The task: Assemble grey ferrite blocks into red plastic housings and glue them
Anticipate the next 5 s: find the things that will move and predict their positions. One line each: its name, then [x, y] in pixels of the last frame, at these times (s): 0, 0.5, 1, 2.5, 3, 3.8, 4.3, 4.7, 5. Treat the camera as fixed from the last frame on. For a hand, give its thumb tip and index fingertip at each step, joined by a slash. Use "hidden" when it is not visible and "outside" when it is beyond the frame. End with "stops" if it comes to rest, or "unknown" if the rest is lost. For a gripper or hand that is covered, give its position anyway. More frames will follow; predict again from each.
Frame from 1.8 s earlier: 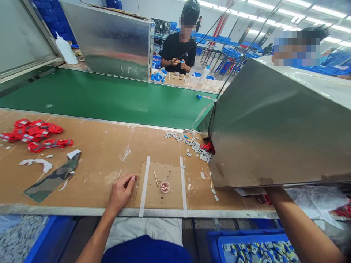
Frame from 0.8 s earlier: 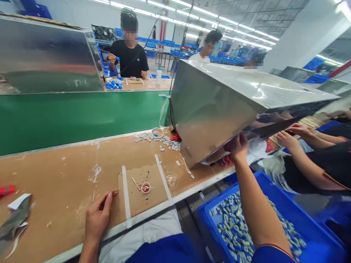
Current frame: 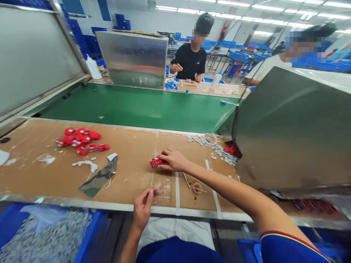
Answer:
red plastic housing: hidden [155, 175] [186, 195] [186, 196] [185, 196] [183, 194] [184, 201] [185, 207] [186, 206]
small grey ferrite block: hidden hidden hidden hidden hidden [212, 151] [211, 153] [191, 203] [191, 202]
left hand: [152, 191]/[157, 191] [152, 190]/[149, 174] [188, 199]/[187, 191] [187, 198]/[189, 194] [185, 197]/[187, 192] [185, 198]/[184, 191] [185, 204]/[185, 191] [186, 206]/[186, 198] [186, 206]/[187, 198]
right hand: [158, 166]/[158, 159] [156, 181]/[159, 179] [208, 197]/[208, 184] [201, 194]/[199, 196] [210, 193]/[209, 194] [213, 153]/[211, 152] [212, 155]/[210, 156] [192, 201]/[190, 204] [191, 200]/[191, 204]

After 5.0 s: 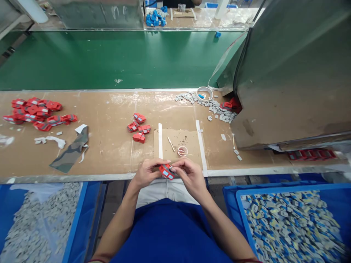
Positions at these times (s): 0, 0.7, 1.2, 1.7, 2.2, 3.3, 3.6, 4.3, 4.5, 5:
red plastic housing: [167, 172] [168, 171] [170, 174] [171, 179] [176, 181] [161, 218] [168, 216] [298, 157] hidden hidden
red plastic housing: [139, 137] [139, 137] [139, 137] [139, 137] [139, 137] [139, 137] [139, 137] [140, 139] [137, 147] [146, 157]
small grey ferrite block: [171, 168] [172, 169] [173, 172] [174, 177] hidden hidden hidden hidden hidden hidden
left hand: [166, 172]/[170, 163] [168, 170]/[171, 165] [171, 174]/[174, 169] [168, 175]/[176, 175] [172, 190]/[175, 183] [161, 221]/[166, 212] [169, 222]/[177, 214] [137, 142]/[137, 138] [136, 150]/[135, 146] [150, 156]/[152, 146]
right hand: [171, 166]/[172, 170] [175, 169]/[175, 177] [175, 171]/[172, 172] [170, 177]/[178, 181] [174, 189]/[174, 176] [168, 223]/[166, 222] [173, 220]/[173, 224] [298, 155]/[294, 156] [280, 172]/[280, 171] [190, 153]/[188, 150]

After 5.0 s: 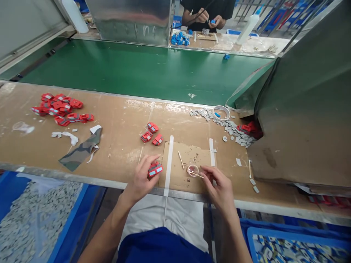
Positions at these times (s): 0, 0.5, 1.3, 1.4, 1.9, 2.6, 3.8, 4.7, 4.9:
red plastic housing: [155, 170] [175, 178] [175, 179] [175, 179] [175, 180] [173, 178] [173, 182] [173, 188] [174, 187]
thin wooden glue stick: [197, 175] [196, 176] [199, 176] [191, 178] [185, 178] [198, 173] stops
small grey ferrite block: hidden hidden hidden hidden hidden hidden [222, 153] [178, 186] [179, 184]
left hand: [158, 169]/[162, 159] [175, 180]/[179, 171] [174, 183]/[177, 176] [175, 182]/[178, 177] [178, 182]/[178, 178] [175, 180]/[177, 175] [174, 184]/[176, 176] [174, 189]/[177, 181] [174, 188]/[177, 181]
right hand: [201, 173]/[199, 169] [201, 180]/[195, 176] [208, 178]/[208, 181] [197, 181]/[198, 183] [189, 181]/[190, 183] [208, 168]/[207, 161] [224, 155]/[220, 156] [181, 184]/[180, 190] [182, 185]/[178, 192]

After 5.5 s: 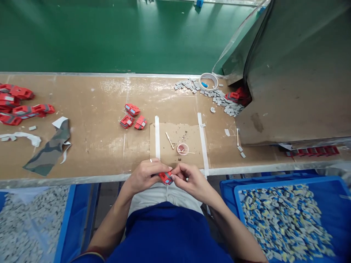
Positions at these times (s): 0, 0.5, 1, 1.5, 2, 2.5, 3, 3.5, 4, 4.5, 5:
red plastic housing: [166, 178] [167, 172] [166, 170] [165, 167] [167, 170] [282, 167] hidden hidden hidden hidden hidden
red plastic housing: [140, 123] [140, 123] [140, 123] [140, 123] [140, 123] [140, 123] [139, 127] [155, 148] [155, 159] [163, 161] [162, 161]
thin wooden glue stick: [188, 152] [188, 152] [188, 152] [188, 152] [188, 152] [188, 152] [188, 152] [188, 153] [189, 147] [174, 159] [169, 159]
left hand: [167, 175]/[173, 172] [165, 175]/[169, 170] [161, 173]/[160, 175] [164, 176]/[166, 162] [166, 177]/[172, 169] [144, 126]/[147, 113] [138, 131]/[135, 127] [153, 147]/[155, 142] [163, 162]/[162, 155] [165, 163]/[166, 157] [165, 163]/[166, 157]
right hand: [170, 176]/[173, 180] [171, 176]/[170, 167] [166, 175]/[164, 165] [169, 174]/[170, 164] [171, 172]/[170, 179] [285, 170]/[278, 171] [303, 158]/[298, 158] [194, 156]/[192, 147] [194, 147]/[191, 147] [179, 161]/[177, 162] [174, 160]/[172, 163]

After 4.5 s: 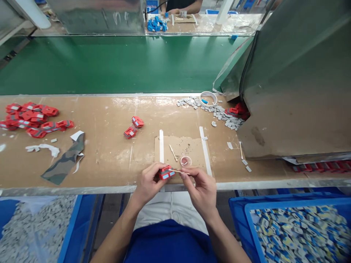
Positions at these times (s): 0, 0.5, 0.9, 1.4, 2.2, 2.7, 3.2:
red plastic housing: [167, 173] [166, 173] [166, 171] [165, 173] [161, 179] [168, 184] [171, 184]
thin wooden glue stick: [177, 171] [173, 171] [189, 163] stops
small grey ferrite block: hidden hidden hidden [224, 124] [219, 141] [172, 181] [172, 181]
left hand: [169, 175]/[170, 169] [169, 175]/[170, 170] [168, 174]/[169, 169] [167, 174]/[168, 170] [165, 181]/[169, 166] [167, 187]/[169, 177] [171, 186]/[173, 180]
right hand: [182, 173]/[181, 174] [177, 173]/[175, 175] [193, 164]/[190, 166] [226, 127]/[223, 124] [219, 140]/[219, 140] [172, 181]/[172, 182] [176, 180]/[175, 191]

